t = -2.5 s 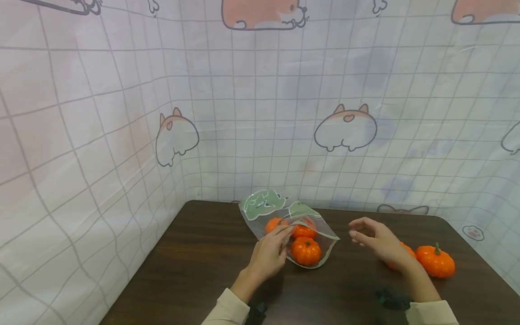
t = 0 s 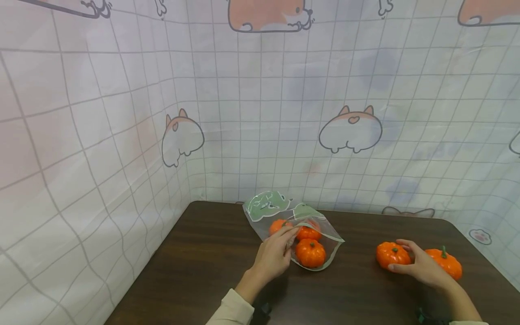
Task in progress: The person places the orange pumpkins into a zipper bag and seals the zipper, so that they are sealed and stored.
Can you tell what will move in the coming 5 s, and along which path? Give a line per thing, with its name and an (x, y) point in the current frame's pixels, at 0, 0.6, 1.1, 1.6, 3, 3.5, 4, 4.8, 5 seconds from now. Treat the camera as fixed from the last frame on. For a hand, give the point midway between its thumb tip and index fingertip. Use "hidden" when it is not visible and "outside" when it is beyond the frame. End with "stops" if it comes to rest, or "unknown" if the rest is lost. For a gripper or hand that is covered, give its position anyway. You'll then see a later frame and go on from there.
small orange pumpkin: (393, 256) (393, 256) (393, 254) (386, 248) (357, 247) (349, 252) (343, 257) (334, 268) (331, 267)
right hand: (387, 247) (386, 248) (385, 247) (379, 241) (353, 240) (346, 245) (341, 250) (331, 260) (329, 259)

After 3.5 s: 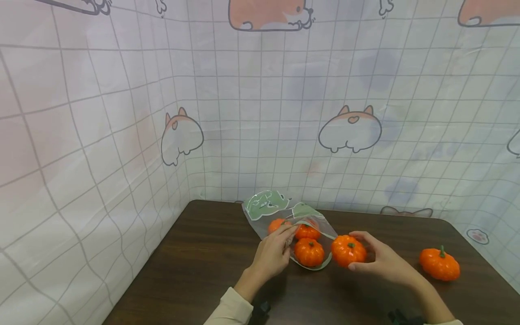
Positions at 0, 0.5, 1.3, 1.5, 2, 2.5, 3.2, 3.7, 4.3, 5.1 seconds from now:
small orange pumpkin: (349, 251) (342, 256) (334, 267) (331, 266) (323, 261) (316, 256) stops
small orange pumpkin: (309, 253) (309, 253) (309, 253) (306, 252) (303, 247) (300, 242) (297, 239) stops
small orange pumpkin: (307, 230) (307, 230) (307, 230) (307, 230) (307, 228) (305, 226) (301, 223) stops
right hand: (345, 245) (340, 249) (330, 259) (328, 259) (322, 254) (314, 249) (310, 245) (313, 246) stops

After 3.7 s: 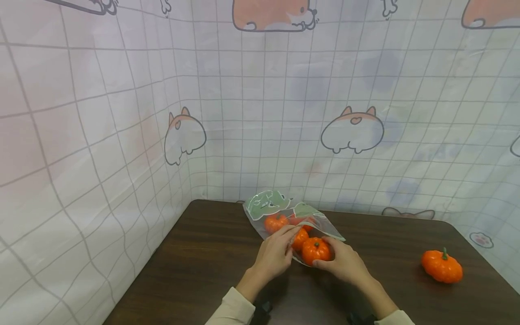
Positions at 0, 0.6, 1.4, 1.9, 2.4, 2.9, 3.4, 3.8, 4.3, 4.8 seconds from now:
right hand: (314, 247) (316, 247) (316, 247) (321, 246) (330, 239) (351, 229) (379, 221) (410, 220) (439, 232) (444, 243)

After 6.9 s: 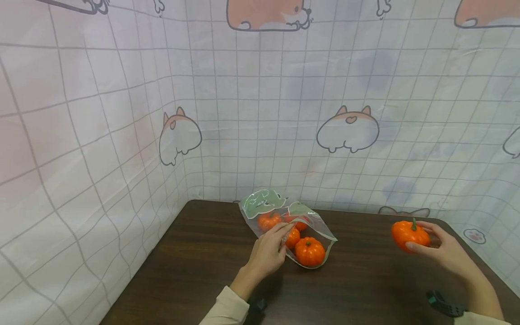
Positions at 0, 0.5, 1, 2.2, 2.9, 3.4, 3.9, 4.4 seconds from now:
small orange pumpkin: (310, 252) (310, 252) (310, 252) (310, 252) (310, 252) (306, 240) (304, 234) (306, 231)
orange pumpkin with long green stem: (410, 237) (395, 229) (370, 231) (325, 253) (316, 266) (315, 257) (312, 251) (310, 250)
small orange pumpkin: (292, 237) (292, 237) (292, 237) (292, 237) (292, 237) (288, 235) (277, 227) (279, 228)
small orange pumpkin: (296, 220) (296, 220) (296, 220) (296, 220) (296, 220) (292, 217) (290, 215) (289, 212)
right hand: (406, 229) (391, 223) (366, 225) (322, 246) (313, 258) (311, 253) (308, 244) (307, 243)

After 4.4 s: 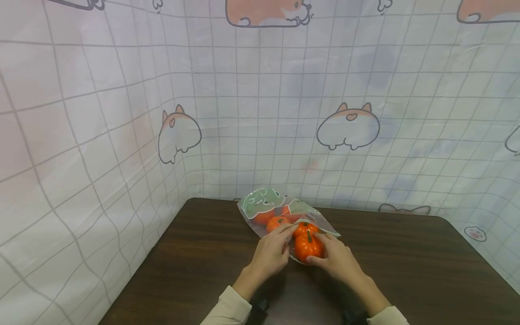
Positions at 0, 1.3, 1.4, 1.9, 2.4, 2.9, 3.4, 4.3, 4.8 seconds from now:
orange pumpkin with long green stem: (309, 248) (305, 245) (305, 245) (308, 245) (311, 241) (313, 238) (314, 239) (318, 238) (319, 237)
small orange pumpkin: (277, 226) (277, 226) (277, 226) (282, 228) (285, 229) (287, 228) (288, 228) stops
left hand: (292, 232) (300, 241) (301, 242) (304, 249) (314, 259) (315, 260) (299, 257) (310, 249) (311, 246)
right hand: (306, 241) (309, 243) (309, 243) (330, 232) (335, 228) (338, 227) (338, 227) (319, 258) (319, 256)

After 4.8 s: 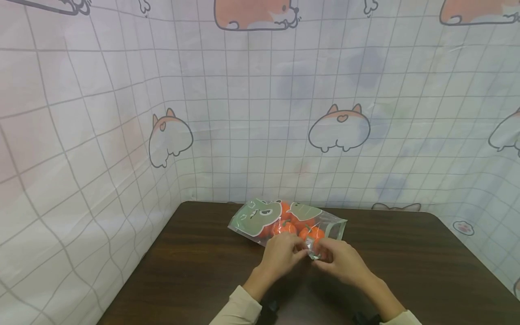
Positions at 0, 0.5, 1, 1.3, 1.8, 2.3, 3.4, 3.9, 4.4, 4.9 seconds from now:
left hand: (304, 247) (305, 247) (305, 245) (304, 245) (304, 243) (304, 242) (300, 237) (298, 237) (296, 235) (293, 233)
right hand: (312, 256) (316, 248) (319, 247) (323, 247) (327, 246) (332, 244) (337, 242) (340, 242) (343, 243) (346, 244)

